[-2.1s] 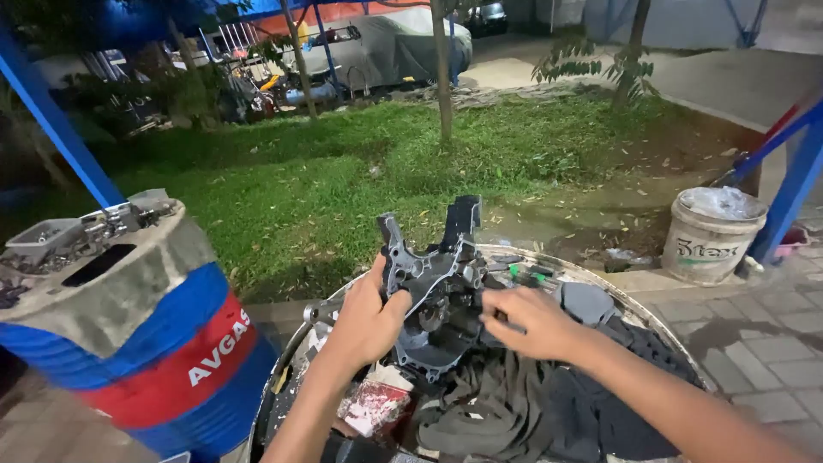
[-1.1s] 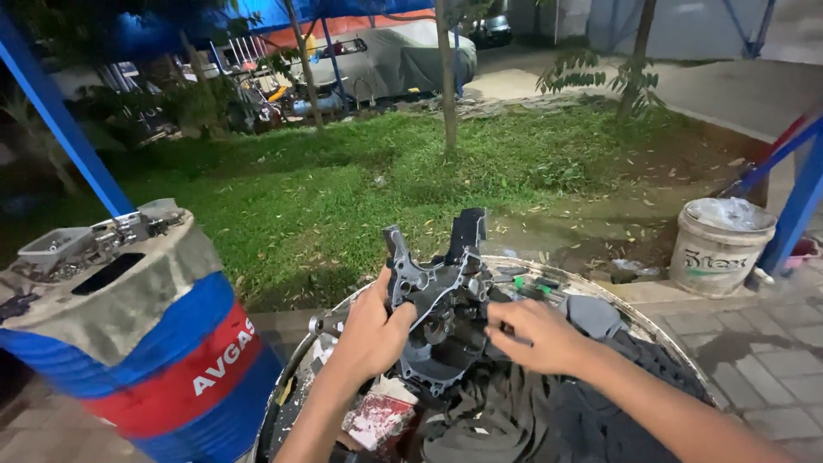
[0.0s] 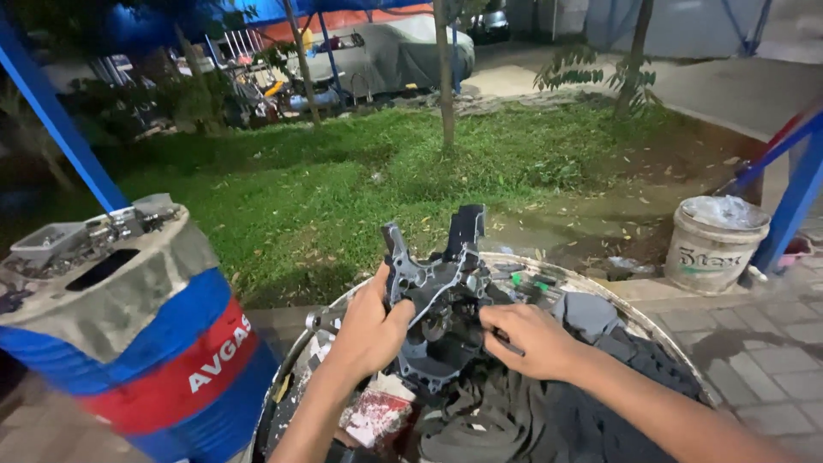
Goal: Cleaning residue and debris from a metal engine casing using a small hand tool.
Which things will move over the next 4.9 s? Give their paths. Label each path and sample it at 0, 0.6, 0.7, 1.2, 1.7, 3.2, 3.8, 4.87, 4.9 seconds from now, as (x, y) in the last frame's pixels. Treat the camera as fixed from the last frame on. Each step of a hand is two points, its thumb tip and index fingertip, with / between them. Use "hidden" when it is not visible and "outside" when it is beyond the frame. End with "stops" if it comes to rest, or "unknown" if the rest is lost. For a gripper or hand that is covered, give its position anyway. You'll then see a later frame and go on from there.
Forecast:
right hand: (496, 331)/(466, 311) (492, 328)/(498, 341) (487, 326)/(501, 333) (491, 328)/(500, 338) (487, 337)/(499, 347) (484, 331)/(498, 341) (496, 322)/(478, 320) (508, 324)/(500, 334) (507, 324)/(499, 336)

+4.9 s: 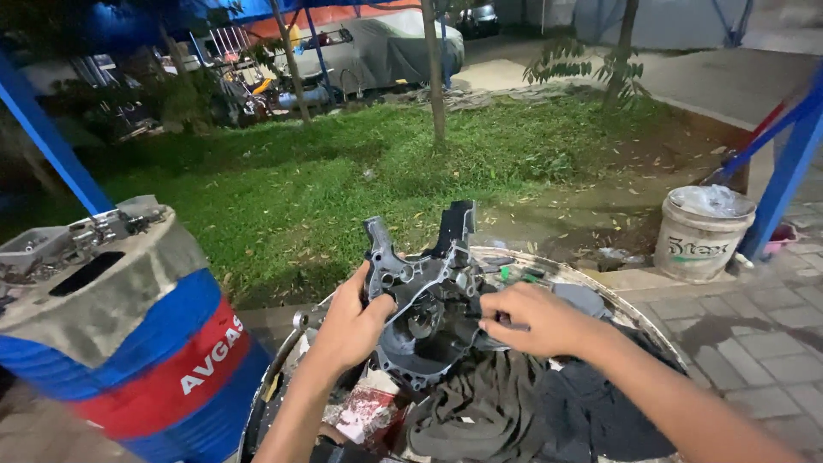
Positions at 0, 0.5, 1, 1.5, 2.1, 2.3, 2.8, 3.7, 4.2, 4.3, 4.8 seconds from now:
metal engine casing: (424, 302) (429, 305) (426, 307) (427, 305) (427, 305) (426, 304) (426, 304) (427, 304) (443, 291) (448, 289) (507, 337)
thin metal scraper tool: (502, 320) (506, 320) (510, 322) (519, 312) (524, 319) (524, 319) (511, 326) (525, 299) (543, 291) (547, 287) (539, 270)
left hand: (386, 312)/(380, 276) (391, 311)/(377, 276) (388, 308)/(376, 272) (387, 310)/(375, 272) (389, 308)/(373, 269) (387, 310)/(373, 270) (389, 310)/(372, 269) (389, 309)/(377, 271) (411, 315)/(416, 287) (422, 321)/(426, 281) (468, 388)/(486, 341)
right hand: (497, 318)/(490, 330) (492, 316)/(498, 325) (498, 328)/(501, 334) (501, 319)/(515, 333) (506, 316)/(526, 336) (511, 322)/(519, 336) (502, 331)/(508, 344) (508, 298)/(522, 313) (510, 295)/(547, 307) (513, 287)/(543, 300) (513, 274)/(535, 305)

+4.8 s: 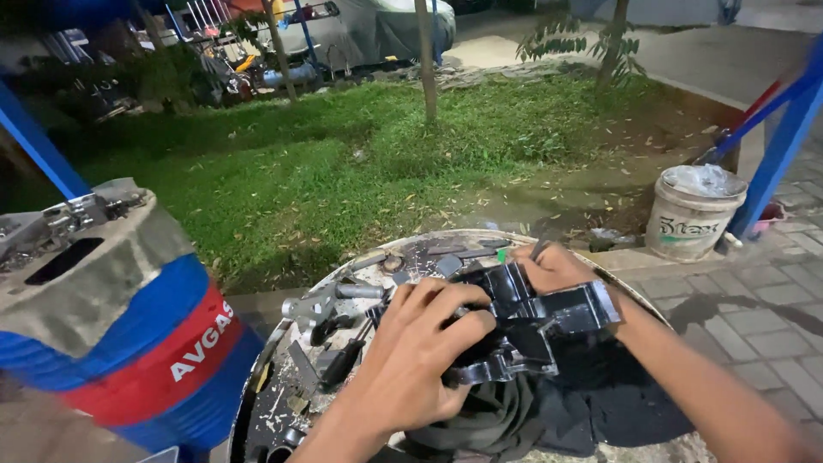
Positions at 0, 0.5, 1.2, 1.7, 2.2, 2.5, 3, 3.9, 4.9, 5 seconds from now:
metal engine casing: (504, 322) (504, 322) (432, 286) (427, 274) (432, 278) (431, 281) (436, 283) (433, 281) (425, 273) (426, 279)
thin metal scraper tool: (536, 251) (542, 240) (573, 224) (513, 275) (469, 308) (471, 302) (473, 306) (471, 311) (472, 309) (479, 304)
left hand: (465, 377)/(484, 328) (456, 374)/(481, 327) (402, 300)/(412, 258) (382, 293)/(389, 249) (398, 297)/(403, 255) (403, 300)/(407, 257) (402, 302)/(411, 256) (405, 302)/(412, 256) (392, 297)/(395, 254) (396, 298)/(399, 256)
right hand: (509, 255)/(531, 287) (519, 245)/(535, 272) (558, 211)/(558, 224) (495, 290)/(497, 292) (471, 314)/(483, 320) (460, 311)/(467, 319) (476, 329)/(475, 325) (472, 325)/(491, 338) (469, 318)/(486, 333) (469, 309)/(477, 327)

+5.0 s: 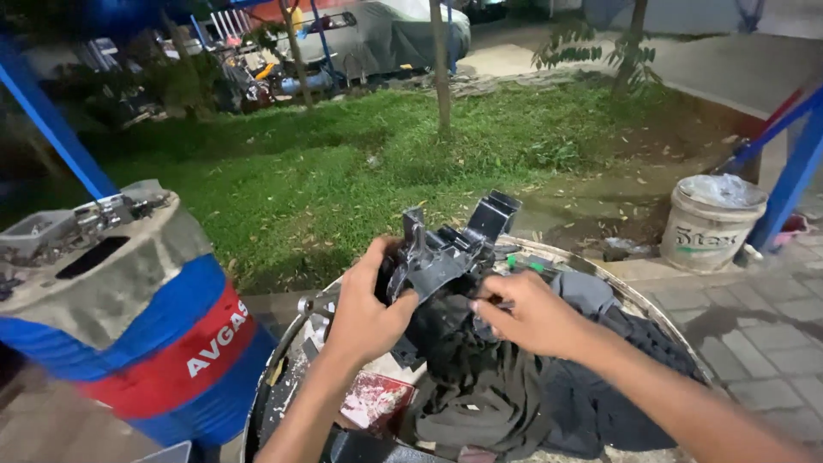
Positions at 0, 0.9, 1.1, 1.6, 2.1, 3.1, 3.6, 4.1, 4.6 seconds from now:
left hand: (409, 293)/(412, 252) (413, 294)/(419, 253) (408, 294)/(416, 250) (417, 295)/(424, 252) (426, 298)/(428, 251) (417, 288)/(419, 252) (410, 291)/(414, 254) (407, 291)/(412, 258) (409, 283)/(405, 267)
right hand: (479, 307)/(487, 325) (482, 323)/(498, 331) (478, 325)/(493, 334) (471, 311)/(488, 325) (479, 330)/(479, 323) (485, 307)/(481, 312) (481, 308)/(492, 319) (486, 310)/(503, 321) (486, 307)/(493, 317)

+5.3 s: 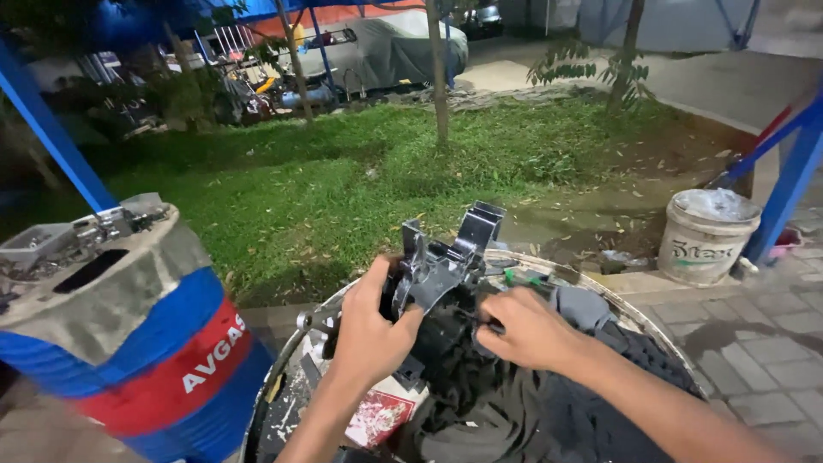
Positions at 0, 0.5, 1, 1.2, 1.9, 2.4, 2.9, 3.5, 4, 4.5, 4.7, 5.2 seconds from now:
thin metal scraper tool: (490, 325) (495, 319) (519, 297) (524, 286) (498, 301) (512, 317) (504, 344) (516, 351) (510, 299) (466, 343) (456, 363) (456, 360)
grey cloth rag: (580, 306) (580, 306) (580, 306) (580, 306) (494, 301) (500, 358) (517, 388) (530, 385) (495, 324) (530, 320) (525, 323) (532, 326)
right hand: (483, 325)/(505, 335) (486, 318)/(500, 328) (506, 304)/(498, 307) (522, 296)/(500, 308) (481, 310)/(468, 305) (486, 350)/(495, 345) (493, 382)/(504, 388) (511, 387)/(491, 389) (488, 310)/(479, 295) (483, 351)/(505, 363) (456, 368)/(460, 360) (447, 365)/(435, 343)

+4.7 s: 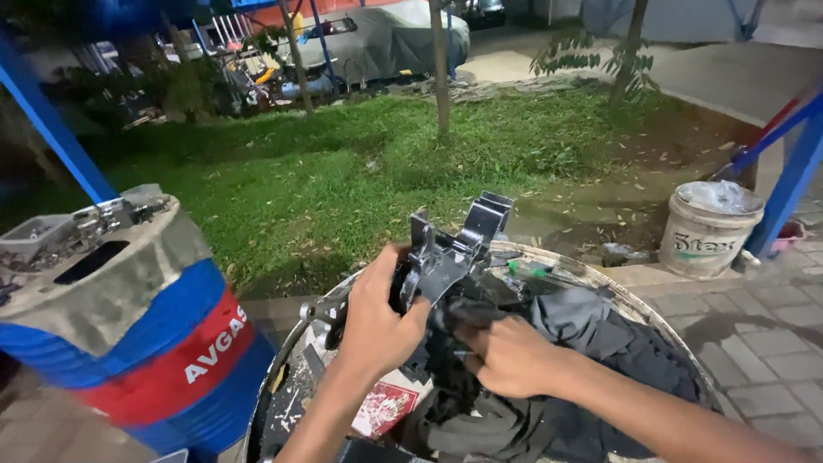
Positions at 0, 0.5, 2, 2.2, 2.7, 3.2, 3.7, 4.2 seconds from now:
metal engine casing: (441, 277) (452, 282) (435, 280) (448, 282) (457, 287) (431, 276) (423, 275) (419, 279)
thin metal scraper tool: (463, 352) (464, 349) (477, 355) (474, 351) (474, 343) (472, 352) (478, 348) (507, 295)
grey cloth rag: (534, 314) (542, 316) (538, 315) (544, 314) (552, 313) (539, 312) (510, 305) (493, 319)
left hand: (417, 298)/(424, 266) (429, 301)/(425, 281) (410, 296)/(409, 276) (425, 300)/(426, 260) (436, 299)/(425, 259) (407, 296)/(379, 246) (398, 295)/(371, 243) (382, 293)/(368, 250)
right hand: (464, 358)/(467, 350) (455, 355)/(443, 332) (482, 364)/(503, 370) (482, 362)/(507, 379) (489, 357)/(518, 367) (483, 359)/(508, 364) (491, 351)/(498, 327) (495, 297)/(489, 294)

